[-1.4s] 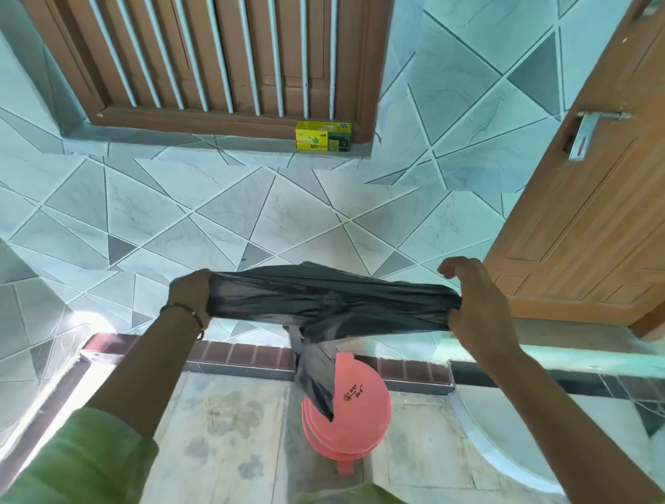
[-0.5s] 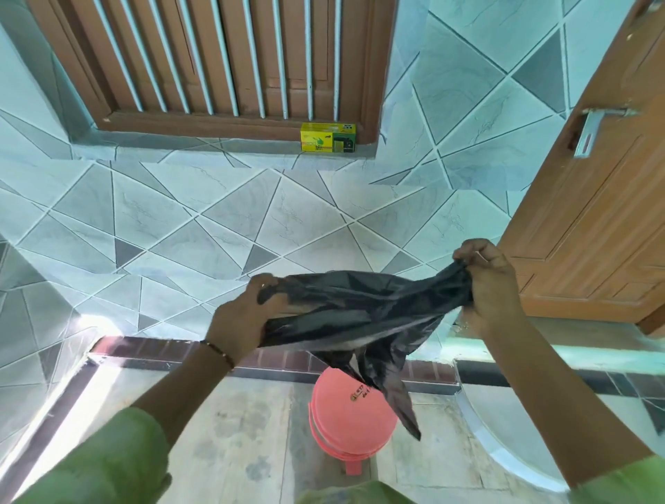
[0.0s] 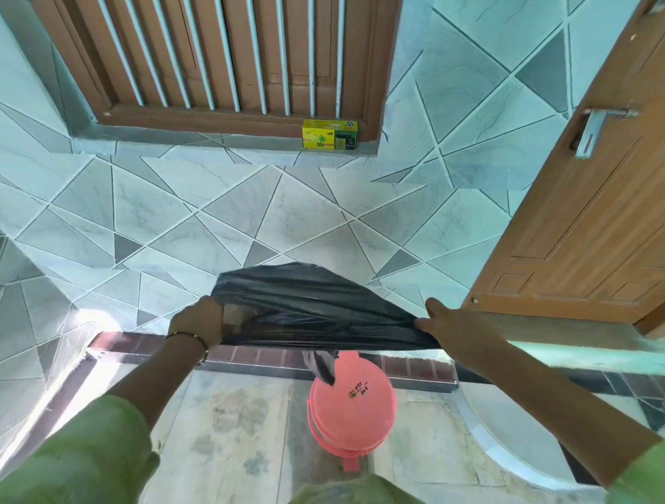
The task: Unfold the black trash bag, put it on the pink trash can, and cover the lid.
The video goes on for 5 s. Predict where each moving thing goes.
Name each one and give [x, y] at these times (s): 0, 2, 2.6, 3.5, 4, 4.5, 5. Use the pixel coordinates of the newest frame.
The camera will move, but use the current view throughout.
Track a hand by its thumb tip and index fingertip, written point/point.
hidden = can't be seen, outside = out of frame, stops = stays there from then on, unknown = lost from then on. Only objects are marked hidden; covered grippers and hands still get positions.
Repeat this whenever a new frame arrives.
black trash bag: [317, 310] [354, 326] [338, 357] [315, 373] [327, 383] [350, 383] [358, 366]
left hand: [227, 322]/[216, 312] [260, 308]/[248, 299] [225, 357]/[232, 335] [206, 372]/[216, 351] [231, 377]/[242, 352] [273, 356]/[274, 347] [295, 365]/[302, 339]
right hand: [454, 344]/[428, 331] [473, 309]/[470, 308] [477, 366]/[467, 359] [451, 366]/[448, 365] [469, 383]/[462, 387] [458, 373]/[453, 370] [437, 374]/[435, 375]

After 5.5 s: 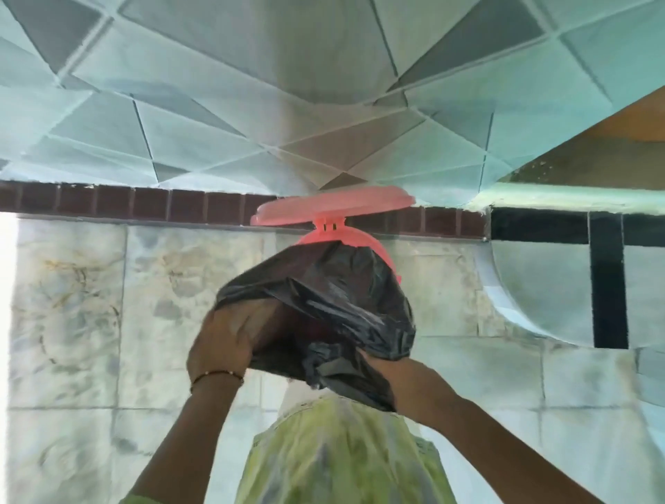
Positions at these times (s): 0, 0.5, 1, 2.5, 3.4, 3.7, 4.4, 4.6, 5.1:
black trash bag: [327, 317] [337, 312] [329, 309] [338, 284] [340, 286] [342, 285] [342, 285] hidden hidden
pink trash can lid: [332, 205] [332, 205] [332, 205] [332, 205] [332, 205] [332, 205] [343, 264] [340, 284] [341, 292]
left hand: [243, 322]/[226, 303] [265, 319]/[263, 295] [271, 342]/[279, 330] [299, 229]/[298, 243] [259, 287]/[278, 293] [243, 267]/[259, 269] [256, 255]/[272, 250] [269, 286]/[280, 281] [296, 316]/[286, 288]
right hand: [376, 379]/[351, 340] [438, 309]/[442, 295] [376, 354]/[372, 354] [387, 241]/[375, 224] [400, 308]/[394, 296] [422, 269]/[421, 265] [427, 250]/[414, 248] [407, 283]/[408, 272] [389, 319]/[402, 303]

